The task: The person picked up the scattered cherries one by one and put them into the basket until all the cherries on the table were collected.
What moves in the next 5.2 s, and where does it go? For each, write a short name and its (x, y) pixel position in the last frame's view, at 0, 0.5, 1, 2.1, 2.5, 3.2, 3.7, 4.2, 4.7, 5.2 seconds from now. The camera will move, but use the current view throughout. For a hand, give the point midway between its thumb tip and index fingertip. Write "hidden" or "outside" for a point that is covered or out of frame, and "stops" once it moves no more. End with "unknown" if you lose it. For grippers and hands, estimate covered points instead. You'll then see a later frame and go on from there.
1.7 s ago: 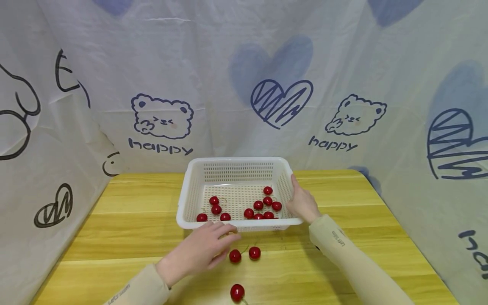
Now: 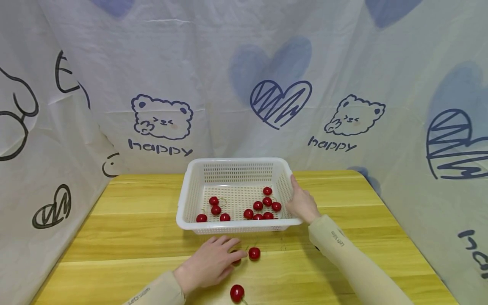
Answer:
red cherry: (236, 261) (234, 257) (232, 255) hidden hidden (236, 269) (238, 266) (238, 264) (238, 255) (237, 243)
left hand: (241, 255) (236, 258) (234, 261) (235, 262) (235, 262) (238, 265) (241, 263) (241, 262) (243, 252) (242, 240)

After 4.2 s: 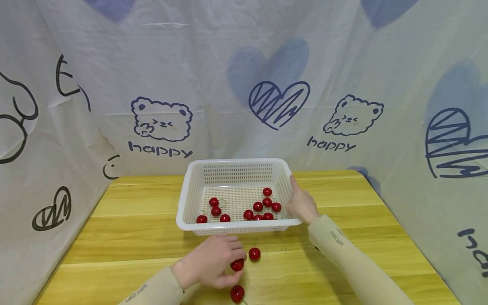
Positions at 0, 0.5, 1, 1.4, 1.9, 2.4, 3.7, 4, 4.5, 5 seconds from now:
red cherry: (237, 264) (237, 255) (236, 243) (234, 235) (232, 221) (229, 213) (215, 202) (214, 202) (213, 202) hidden
left hand: (241, 262) (242, 252) (241, 240) (239, 232) (238, 217) (234, 209) (220, 198) stops

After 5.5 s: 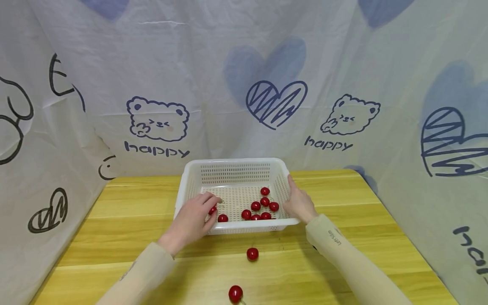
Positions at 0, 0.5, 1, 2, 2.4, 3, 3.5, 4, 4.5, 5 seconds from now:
left hand: (220, 204) (227, 215) (238, 235) (244, 283) (243, 291) (243, 293) (235, 284) (238, 286) (238, 290) (236, 291)

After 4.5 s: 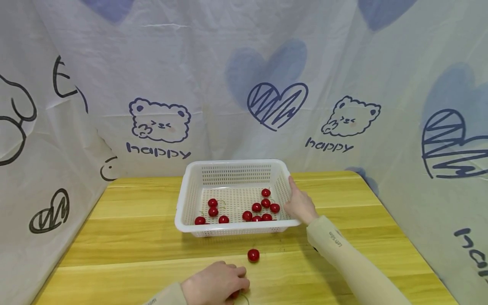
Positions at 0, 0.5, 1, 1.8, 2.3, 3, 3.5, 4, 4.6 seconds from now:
red cherry: (234, 294) (232, 296) (232, 285) (226, 243) (215, 217) (203, 207) (202, 198) (202, 194) (201, 201)
left hand: (239, 291) (237, 292) (233, 281) (230, 241) (220, 217) (209, 205) (207, 196) (207, 193) (206, 191)

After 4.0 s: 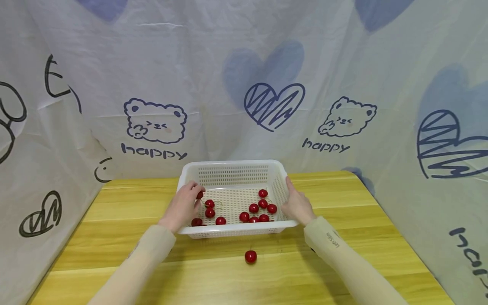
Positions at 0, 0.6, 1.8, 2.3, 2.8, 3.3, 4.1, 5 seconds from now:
left hand: (203, 194) (202, 192) (214, 213) (232, 222) (255, 248) (259, 258) (253, 256) (250, 263)

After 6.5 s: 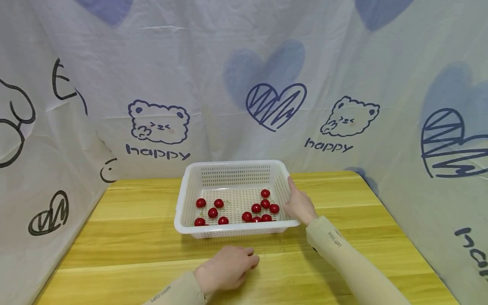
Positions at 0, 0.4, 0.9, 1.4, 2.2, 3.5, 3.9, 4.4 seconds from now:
red cherry: hidden hidden (246, 237) (237, 219) (228, 209) (233, 222) stops
left hand: (247, 264) (249, 254) (250, 234) (241, 217) (233, 208) (235, 208) (236, 210) (229, 209)

